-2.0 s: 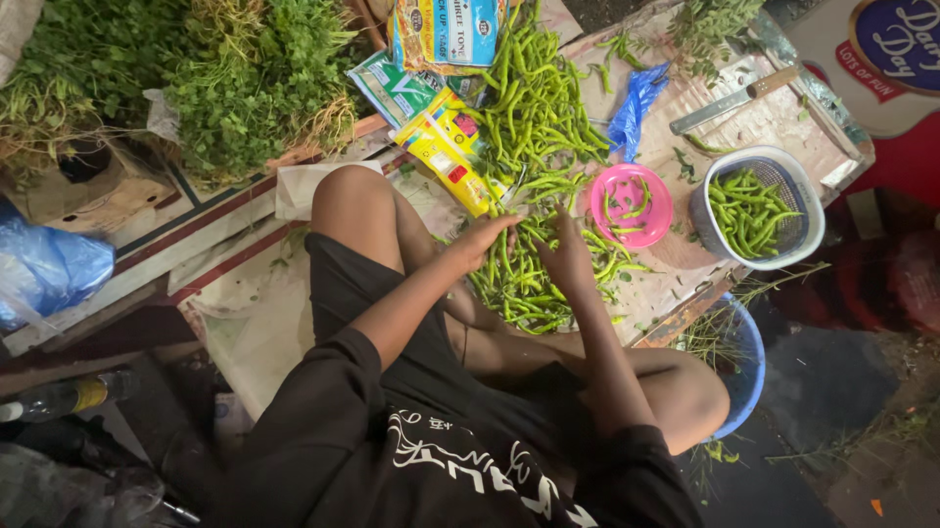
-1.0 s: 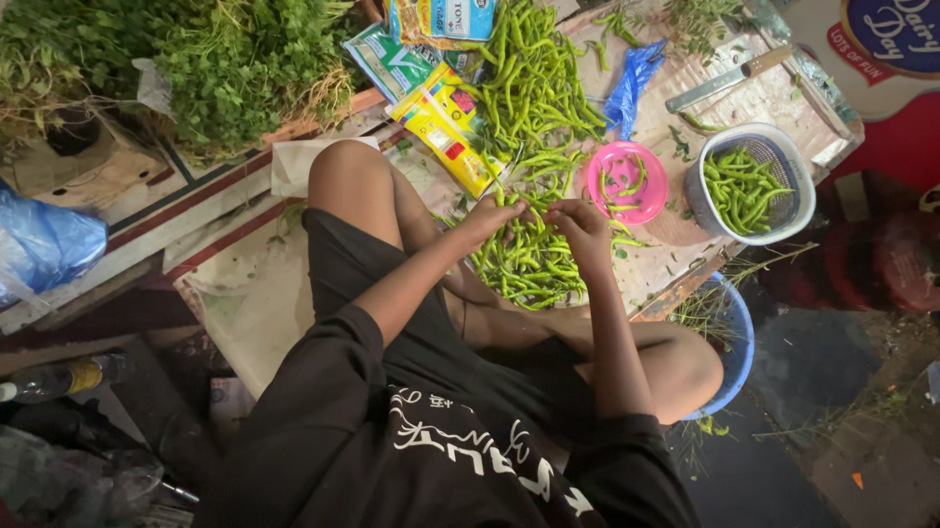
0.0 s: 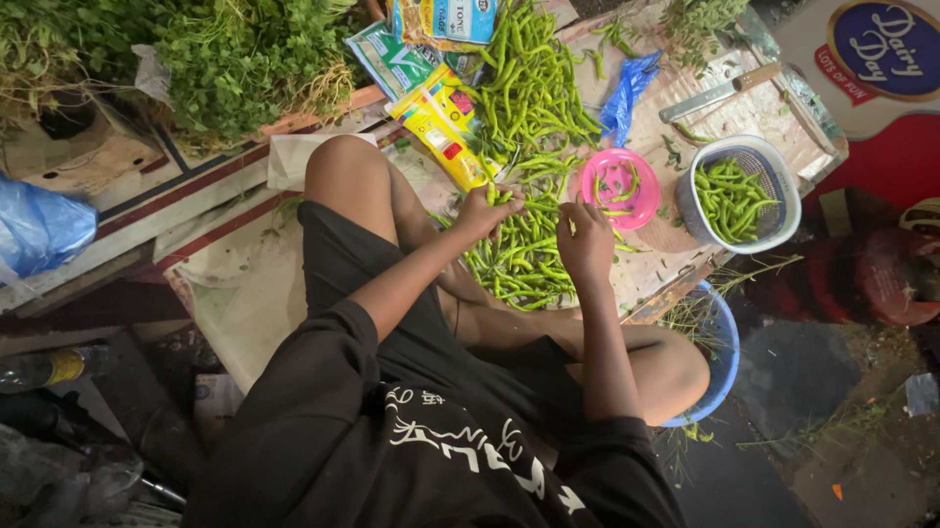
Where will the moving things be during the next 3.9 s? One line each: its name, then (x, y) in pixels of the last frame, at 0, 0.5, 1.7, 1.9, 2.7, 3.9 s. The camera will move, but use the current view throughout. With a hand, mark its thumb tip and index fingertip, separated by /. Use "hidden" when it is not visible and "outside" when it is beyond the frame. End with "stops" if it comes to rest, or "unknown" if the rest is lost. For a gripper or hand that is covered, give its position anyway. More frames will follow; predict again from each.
bunch of green chilies: (498, 195) (492, 195) (494, 202) (492, 196) (521, 208) (500, 188)
left hand: (518, 202)/(519, 199) (513, 200)/(515, 198) (517, 201)/(517, 200) (515, 193)/(514, 193) (537, 221)/(529, 214) (526, 191)/(518, 195)
right hand: (564, 217)/(564, 209) (546, 227)/(548, 218) (536, 221)/(535, 224) (539, 219)/(546, 225) (546, 223)/(544, 203) (544, 212)/(547, 203)

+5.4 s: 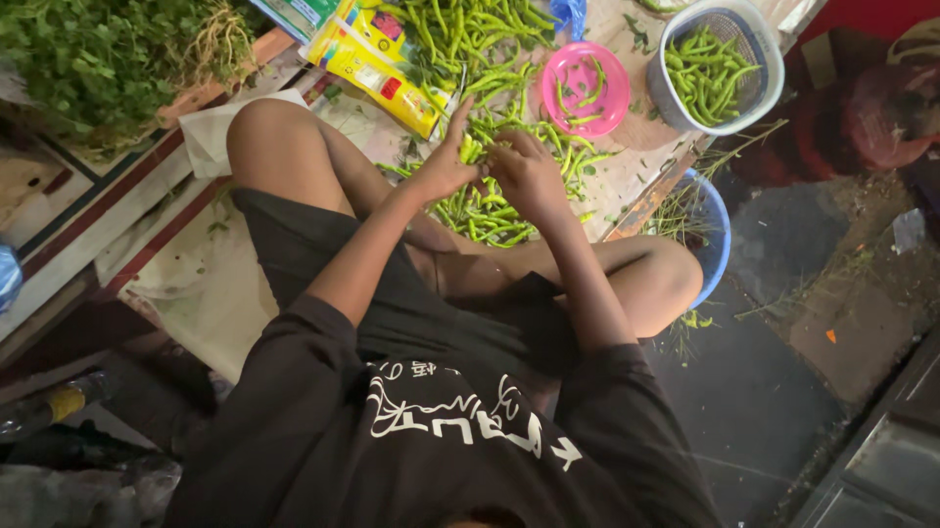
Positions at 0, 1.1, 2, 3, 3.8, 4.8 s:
bunch of green chilies: (472, 151) (436, 138) (462, 172) (453, 161) (467, 166) (478, 177)
left hand: (484, 168)/(471, 92) (458, 124)/(450, 123) (488, 170)/(490, 170) (478, 151)/(467, 152) (493, 168)/(498, 152) (487, 195)/(508, 159)
right hand: (491, 167)/(489, 151) (520, 155)/(533, 162) (515, 170)/(523, 154) (511, 185)/(504, 165) (492, 181)/(515, 186) (499, 194)/(512, 197)

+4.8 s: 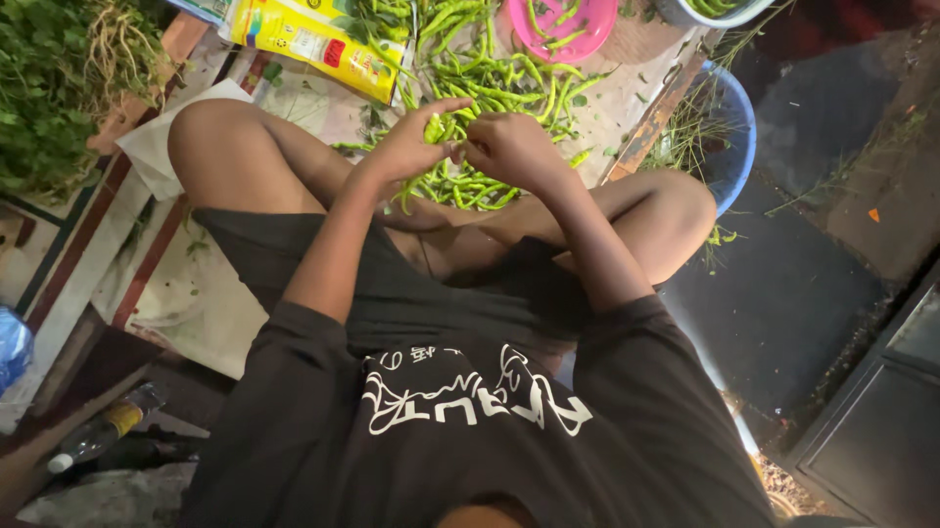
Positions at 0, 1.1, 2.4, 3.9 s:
bunch of green chilies: (441, 132) (394, 97) (402, 106) (421, 118)
left hand: (455, 150)/(469, 104) (417, 84)/(407, 54) (391, 67)/(395, 47) (446, 146)/(427, 52)
right hand: (464, 148)/(480, 149) (497, 119)/(512, 128) (450, 124)/(445, 125) (455, 136)/(441, 123)

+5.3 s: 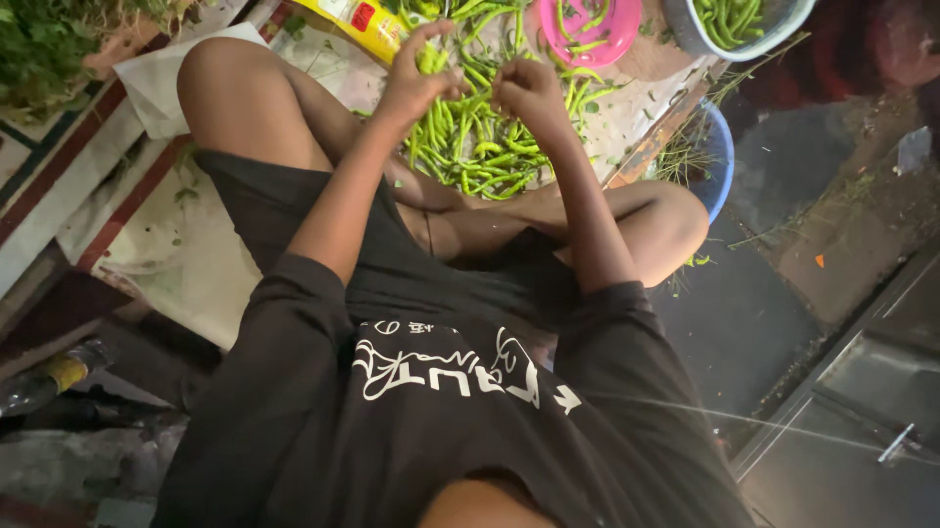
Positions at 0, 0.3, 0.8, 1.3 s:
bunch of green chilies: (433, 69) (450, 89) (454, 92) (449, 102)
left hand: (459, 75)/(452, 31) (472, 102)/(476, 60) (476, 101)/(484, 60) (476, 108)/(492, 74)
right hand: (501, 91)/(497, 91) (488, 107)/(482, 95) (493, 110)/(497, 102) (491, 116)/(487, 115)

